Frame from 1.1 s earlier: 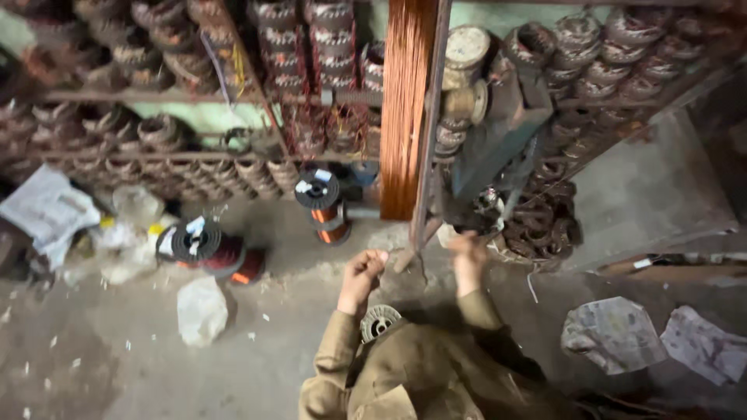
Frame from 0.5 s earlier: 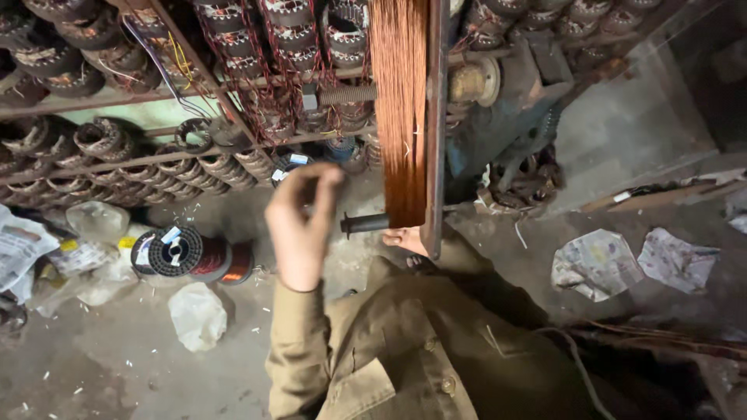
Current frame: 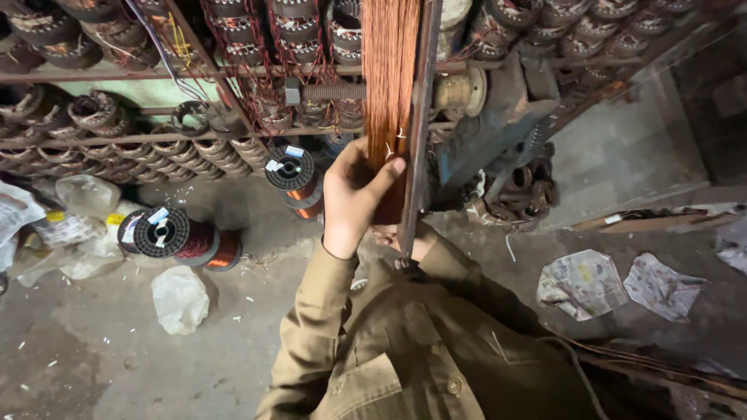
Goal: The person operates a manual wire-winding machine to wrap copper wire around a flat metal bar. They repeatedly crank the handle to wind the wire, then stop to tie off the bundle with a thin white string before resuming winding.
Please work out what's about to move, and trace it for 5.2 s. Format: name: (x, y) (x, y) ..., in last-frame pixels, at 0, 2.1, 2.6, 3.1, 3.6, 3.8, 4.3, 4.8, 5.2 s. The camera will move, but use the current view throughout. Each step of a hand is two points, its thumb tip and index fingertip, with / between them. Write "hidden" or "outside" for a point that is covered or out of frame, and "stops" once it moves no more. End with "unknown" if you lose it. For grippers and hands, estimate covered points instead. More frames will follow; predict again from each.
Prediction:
flat metal winding bar with copper wire coil: (403, 93) hidden (331, 86) (408, 92) (406, 103) (408, 105) (400, 103) (380, 91) (380, 91)
thin white string: hidden (701, 56) (716, 219) (681, 245) (457, 169) (448, 173) (427, 177) (418, 166) (422, 175)
right hand: (382, 226)/(371, 225) outside (558, 292)/(553, 298) (508, 291)/(488, 300) (429, 165)/(425, 172) (420, 173)/(419, 175) (435, 158)/(430, 176) (449, 139)/(439, 162) (436, 142)/(429, 161)

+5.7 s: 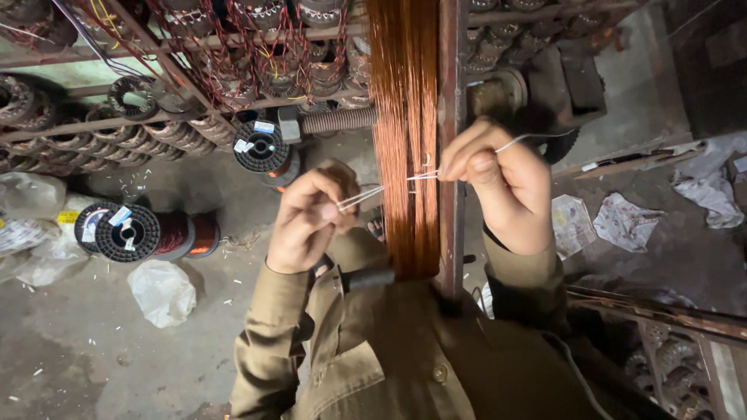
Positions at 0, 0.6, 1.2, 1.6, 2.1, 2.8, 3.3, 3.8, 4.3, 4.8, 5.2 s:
thin white string: (423, 176) (415, 170) (419, 179) (444, 211) (447, 197) (433, 169) (429, 190) (423, 186) (412, 172) (418, 181) (417, 181)
left hand: (333, 206)/(338, 201) (308, 169)/(334, 158) (315, 204)/(316, 192) (340, 261)/(336, 263) (408, 192)/(412, 156) (427, 195)/(420, 181) (398, 204)/(406, 156) (393, 197)/(391, 152) (388, 189)/(383, 145) (380, 174)/(377, 166) (379, 166)/(384, 163)
right hand: (474, 155)/(455, 173) (468, 161)/(451, 172) (497, 165)/(474, 175) (564, 192)/(531, 195) (469, 211)/(474, 194) (441, 154)/(453, 144) (485, 221)/(508, 216) (414, 188)/(416, 172) (419, 173)/(425, 165) (433, 190)/(465, 194) (435, 185)/(488, 200)

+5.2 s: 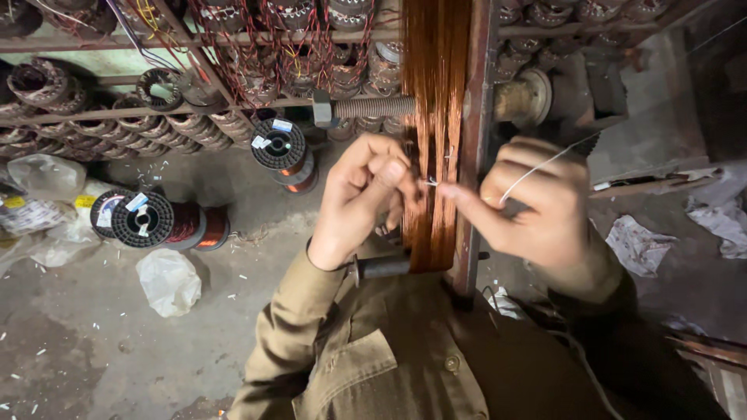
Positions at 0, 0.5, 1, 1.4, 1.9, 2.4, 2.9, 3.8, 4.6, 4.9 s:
thin white string: (432, 183) (452, 186) (444, 179) (439, 187) (433, 178) (432, 172) (431, 168) (459, 188) (434, 180) (435, 185)
left hand: (396, 167)/(401, 164) (432, 173)/(439, 156) (429, 190)/(444, 138) (416, 207)/(440, 144) (421, 199)/(418, 161) (386, 193)/(384, 162) (406, 173)/(414, 155) (403, 179)/(405, 177) (412, 183)/(406, 166) (411, 197)/(406, 197)
right hand: (450, 189)/(502, 206) (463, 193)/(497, 198) (454, 174)/(483, 169) (450, 220)/(472, 211) (441, 188)/(438, 173) (434, 180)/(437, 166) (430, 175)/(438, 165) (446, 187)/(448, 176) (448, 184)/(452, 176) (449, 195)/(447, 186)

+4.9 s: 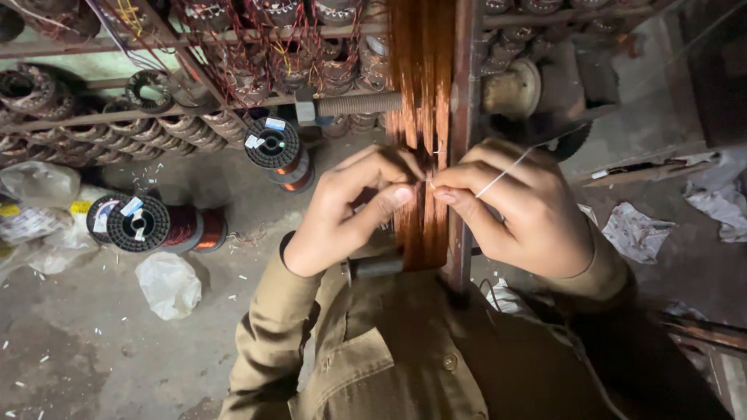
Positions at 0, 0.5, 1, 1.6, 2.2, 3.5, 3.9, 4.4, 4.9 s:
flat metal winding bar with copper wire coil: (432, 100) (432, 100) (432, 100) (432, 100) (432, 100) (432, 100) (432, 100) (419, 65) (459, 35)
thin white string: (430, 181) (431, 179) (455, 224) (407, 191) (387, 191) (429, 227) (436, 270) hidden hidden
small flat cutting blade: hidden hidden hidden hidden (543, 43) (514, 121) (553, 55) hidden hidden
left hand: (405, 193)/(401, 193) (396, 187)/(396, 188) (394, 187)/(384, 189) (374, 176)/(366, 177) (354, 181)/(349, 181) (393, 262)/(391, 257) (402, 342)/(409, 334) (456, 215)/(460, 183) (377, 1)/outside
right hand: (443, 191)/(442, 181) (454, 183)/(450, 181) (601, 247)/(561, 237) (633, 88)/(633, 76) (574, 47)/(579, 29) (535, 129)/(531, 127) (579, 57)/(585, 59) (586, 257)/(586, 228) (682, 272)/(697, 273)

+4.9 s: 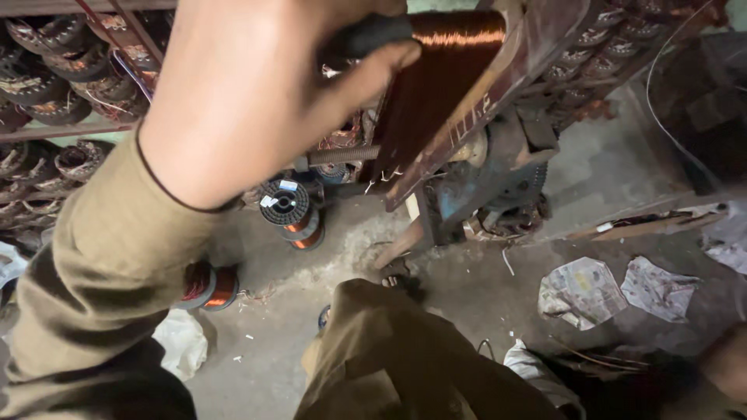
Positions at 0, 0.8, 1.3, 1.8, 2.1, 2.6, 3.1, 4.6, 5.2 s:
flat metal winding bar with copper wire coil: (449, 99) (417, 117) (394, 153) (411, 157) (434, 175) (421, 158) (440, 101) (385, 138) (404, 159)
left hand: (374, 73)/(366, 28) (374, 128)/(334, 96) (364, 319)/(353, 297) (392, 301)/(384, 293) (407, 335)/(419, 312) (402, 313)/(415, 295) (386, 201)/(392, 165) (384, 270)/(381, 269) (371, 350)/(373, 344)
right hand: (726, 333)/(744, 334) (457, 262)/(470, 232) (502, 376)/(470, 300) (532, 361)/(487, 311) (583, 387)/(517, 325) (496, 384)/(462, 336) (533, 250)/(590, 191) (420, 259)/(421, 218) (466, 242)/(430, 249)

